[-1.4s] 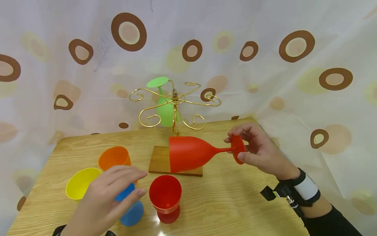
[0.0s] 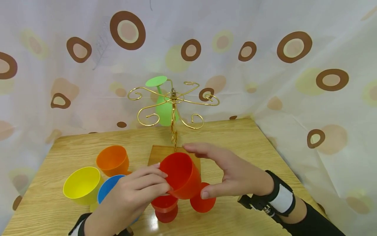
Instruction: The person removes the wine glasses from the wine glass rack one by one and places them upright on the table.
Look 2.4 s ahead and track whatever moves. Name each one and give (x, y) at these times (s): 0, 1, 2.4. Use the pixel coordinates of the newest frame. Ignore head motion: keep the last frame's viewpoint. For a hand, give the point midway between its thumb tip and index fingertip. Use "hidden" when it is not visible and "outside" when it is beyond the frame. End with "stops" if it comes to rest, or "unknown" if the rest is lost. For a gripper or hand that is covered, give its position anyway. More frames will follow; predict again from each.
red plastic wine glass: (185, 180) (200, 174) (200, 182)
left hand: (174, 190) (166, 190) (155, 192)

